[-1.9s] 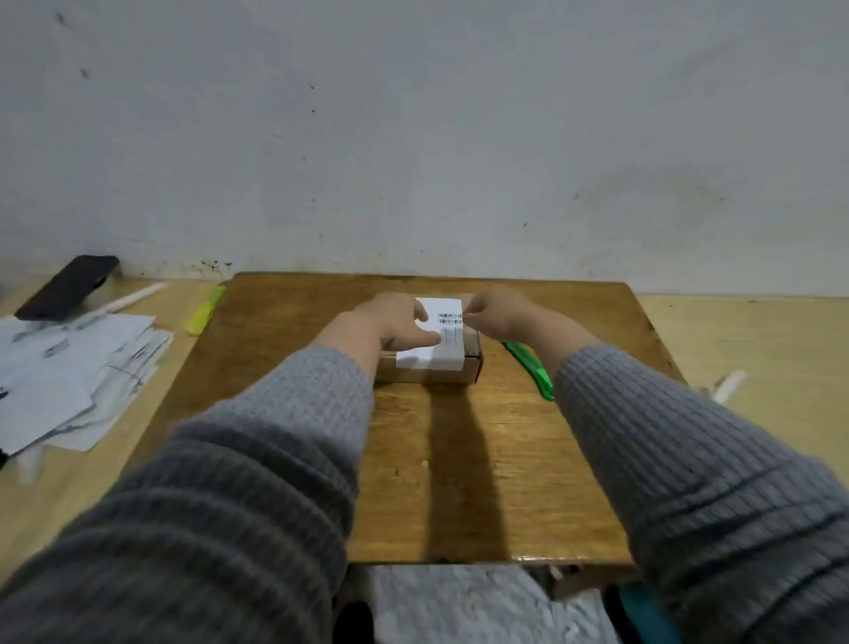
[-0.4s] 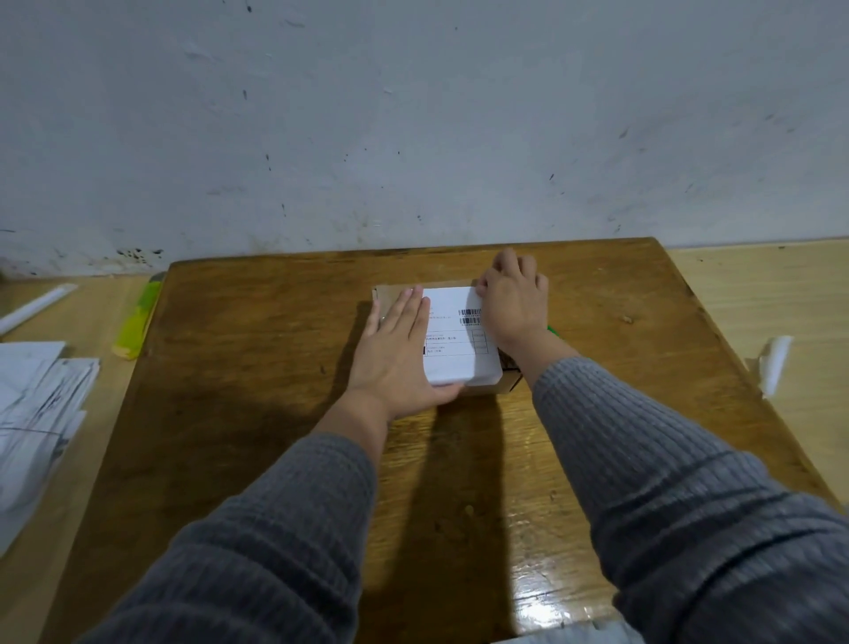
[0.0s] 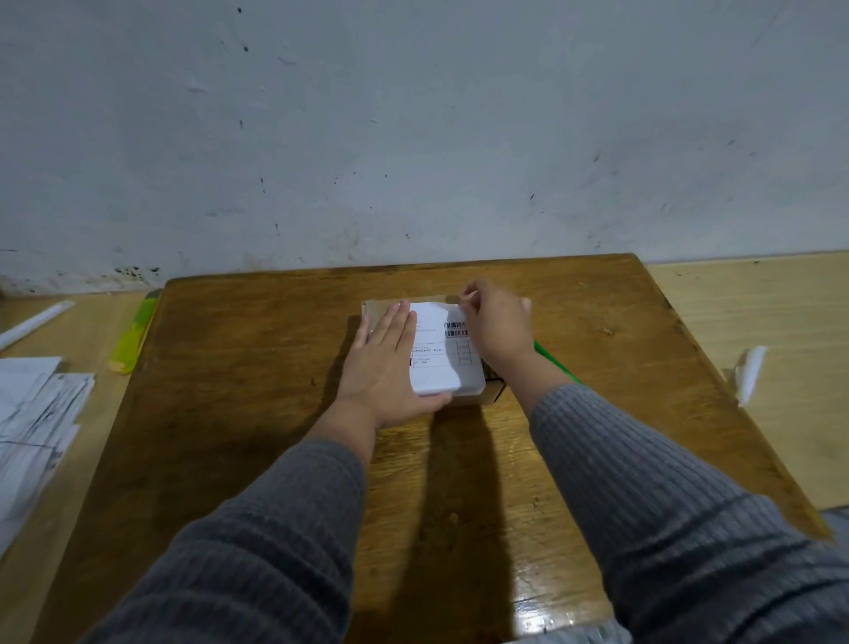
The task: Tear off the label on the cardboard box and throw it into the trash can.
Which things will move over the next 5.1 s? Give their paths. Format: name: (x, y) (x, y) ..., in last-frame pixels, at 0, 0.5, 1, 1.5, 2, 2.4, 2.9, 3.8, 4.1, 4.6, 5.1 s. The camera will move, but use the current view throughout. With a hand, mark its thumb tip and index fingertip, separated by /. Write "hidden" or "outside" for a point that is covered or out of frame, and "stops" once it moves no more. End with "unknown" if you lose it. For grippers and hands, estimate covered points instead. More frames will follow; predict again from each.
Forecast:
white paper shipping label: (442, 348) (441, 348) (441, 349) (444, 351) (438, 352) (441, 352) (445, 356) (455, 365) (464, 371) (453, 369) (465, 375)
left hand: (454, 390)/(412, 304) (454, 389)/(412, 303) (450, 389)/(410, 301) (447, 396)/(394, 304) (445, 389)/(394, 306) (445, 391)/(394, 307) (448, 392)/(397, 309) (453, 386)/(402, 309) (449, 383)/(413, 312) (436, 390)/(419, 328) (433, 385)/(420, 325)
right hand: (468, 296)/(462, 295) (456, 300)/(458, 300) (451, 303)/(448, 306) (451, 307)/(455, 301) (439, 304)/(438, 298) (440, 306)/(434, 308) (449, 315)/(449, 313) (466, 328)/(466, 331) (482, 335)/(481, 335) (459, 345)/(451, 323) (470, 344)/(470, 342)

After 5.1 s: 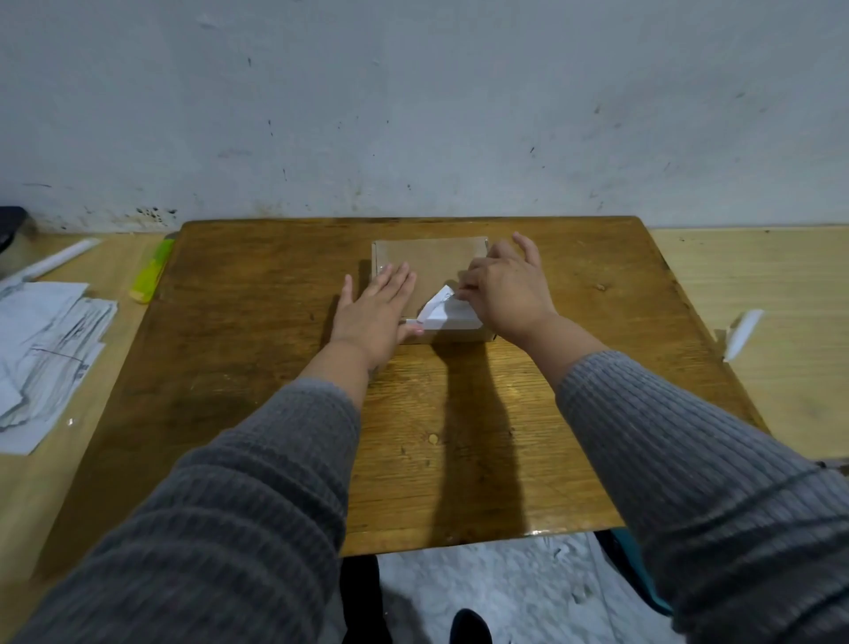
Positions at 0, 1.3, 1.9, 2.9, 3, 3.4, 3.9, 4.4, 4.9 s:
small brown cardboard box: (431, 287) (439, 269) (436, 268) stops
white paper shipping label: (450, 309) (456, 292) (460, 291) (507, 318) (518, 323) (568, 372) (659, 471) outside outside
left hand: (421, 321)/(413, 266) (418, 317)/(426, 254) (419, 310)/(425, 257) (495, 308)/(494, 277) (513, 320)/(509, 285) (562, 362)/(567, 338) (655, 440)/(662, 438) outside outside
right hand: (456, 280)/(458, 280) (473, 271)/(463, 268) (472, 276)/(468, 276) (532, 292)/(511, 303) (545, 297)/(521, 309) (586, 339)/(578, 341) (680, 454)/(685, 455) outside outside

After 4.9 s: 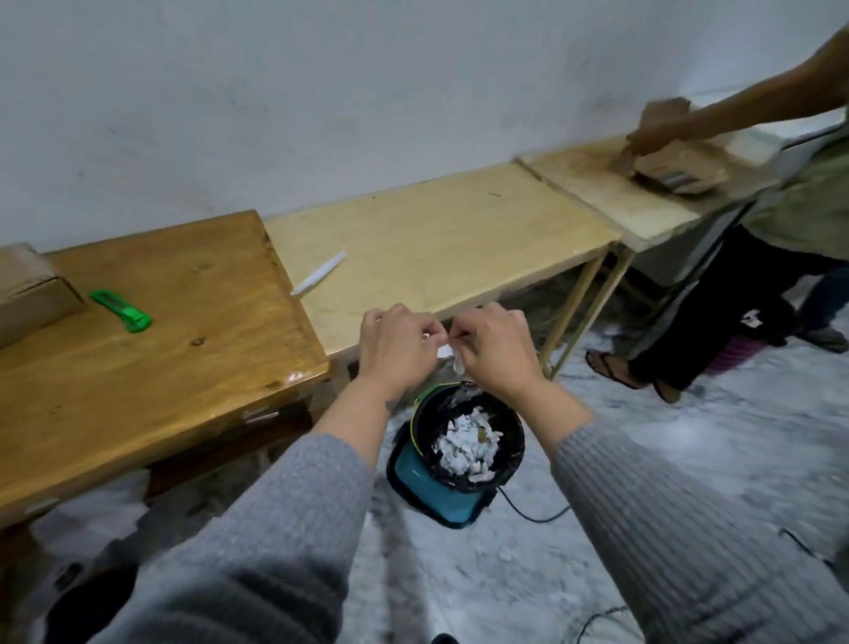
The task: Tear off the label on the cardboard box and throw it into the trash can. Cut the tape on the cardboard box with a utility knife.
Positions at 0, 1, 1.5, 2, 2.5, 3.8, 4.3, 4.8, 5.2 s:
small brown cardboard box: (26, 292) (26, 292) (26, 292) (26, 292) (26, 292) (7, 300) (0, 296) (9, 298) (9, 298)
white paper shipping label: (448, 353) (496, 353) (481, 403) hidden hidden hidden hidden hidden hidden
green utility knife: (121, 311) (121, 311) (121, 311) (121, 311) (121, 311) (104, 261) (74, 244) (31, 242) (23, 238)
left hand: (441, 327)/(443, 334) (479, 334)/(483, 344) (474, 405)/(477, 404) (444, 324)/(449, 325) (235, 315)/(242, 315) (53, 291)/(2, 249) (16, 286)/outside (22, 288)/outside (23, 288)/outside
right hand: (461, 340)/(455, 345) (509, 342)/(507, 343) (505, 402)/(494, 405) (474, 312)/(466, 321) (271, 283)/(269, 293) (101, 270)/(112, 264) (76, 261)/(88, 234) (43, 246)/(45, 228) (32, 243)/(35, 226)

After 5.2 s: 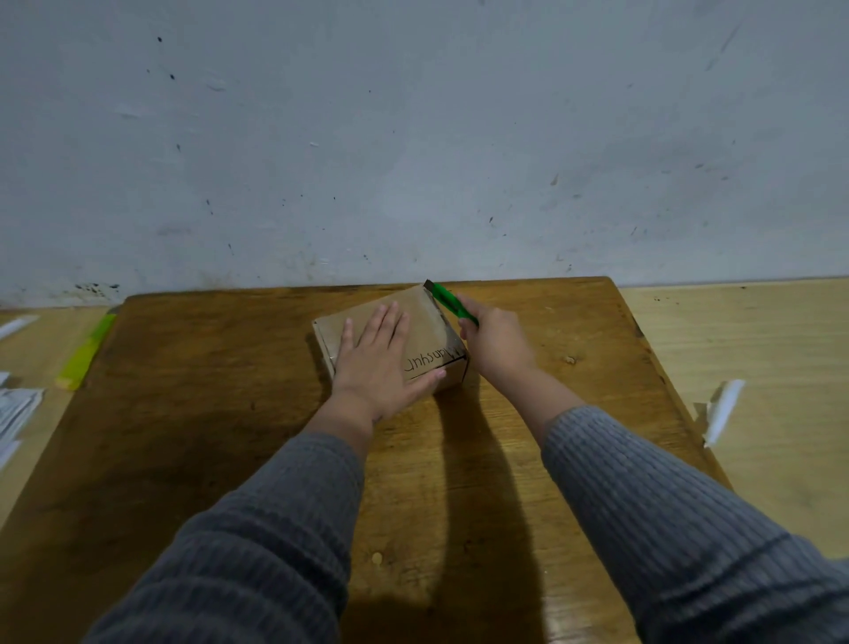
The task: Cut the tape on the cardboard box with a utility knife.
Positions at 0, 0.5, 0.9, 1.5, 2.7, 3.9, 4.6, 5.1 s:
small brown cardboard box: (390, 344) (390, 345) (390, 347) (391, 343) (389, 353) (331, 401) stops
green utility knife: (455, 305) (447, 302) (462, 329) (493, 376) (402, 280) (395, 351) (333, 338) (363, 342)
left hand: (442, 365)/(405, 306) (435, 366)/(405, 305) (439, 363)/(405, 306) (443, 367)/(404, 307) (431, 355)/(402, 323) (350, 391)/(285, 354) (366, 398)/(284, 355) (366, 397)/(283, 356)
right hand: (463, 314)/(459, 288) (452, 305)/(441, 293) (475, 341)/(460, 318) (505, 390)/(493, 355) (416, 278)/(411, 281) (399, 381)/(398, 340) (351, 334)/(330, 315) (383, 341)/(359, 320)

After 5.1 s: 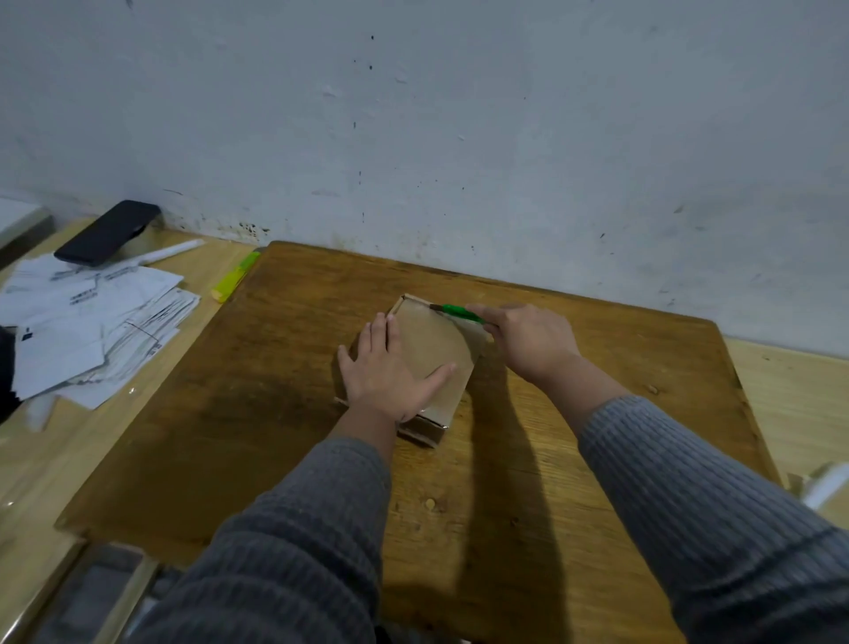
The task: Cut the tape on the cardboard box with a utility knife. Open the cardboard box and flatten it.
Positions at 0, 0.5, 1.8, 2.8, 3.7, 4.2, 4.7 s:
small brown cardboard box: (411, 368) (414, 371) (421, 372) (436, 365) (461, 344) (461, 358) (463, 356)
green utility knife: (463, 313) (445, 307) (509, 338) (571, 354) (582, 357) stops
left hand: (454, 362)/(390, 311) (456, 365)/(393, 312) (458, 368)/(399, 312) (476, 358)/(405, 312) (472, 329)/(425, 300) (422, 360)/(419, 321) (425, 363)/(414, 326)
right hand: (482, 316)/(463, 294) (464, 308)/(446, 286) (536, 344)/(519, 315) (577, 368)/(582, 339) (537, 334)/(544, 311) (451, 380)/(460, 343) (479, 395)/(459, 352)

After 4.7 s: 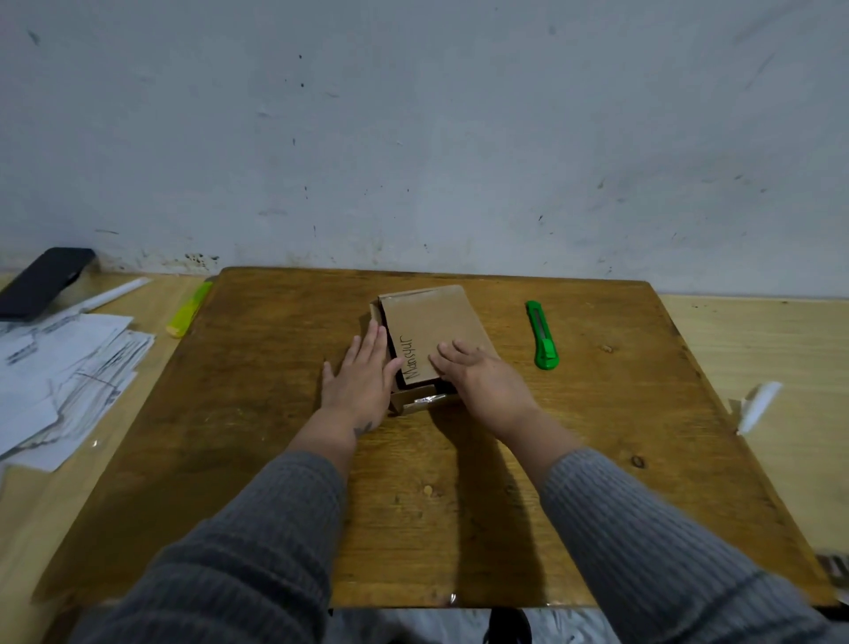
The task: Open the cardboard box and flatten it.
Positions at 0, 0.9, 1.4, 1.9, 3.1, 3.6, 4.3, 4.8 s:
small brown cardboard box: (435, 345) (441, 341) (477, 337) (479, 336) (458, 348) (431, 347) stops
green utility knife: (541, 335) (541, 335) (541, 335) (541, 335) (541, 335) (539, 321) (510, 278) (446, 281)
left hand: (400, 357)/(383, 325) (391, 361)/(385, 325) (405, 362)/(392, 332) (434, 363)/(424, 326) (454, 332)/(417, 309) (467, 327)/(421, 292) stops
right hand: (455, 378)/(430, 342) (409, 350)/(411, 336) (441, 343)/(448, 326) (458, 344)/(447, 320) (511, 327)/(505, 315) (540, 338)/(552, 328) (523, 297)/(511, 260) (477, 294)/(450, 265)

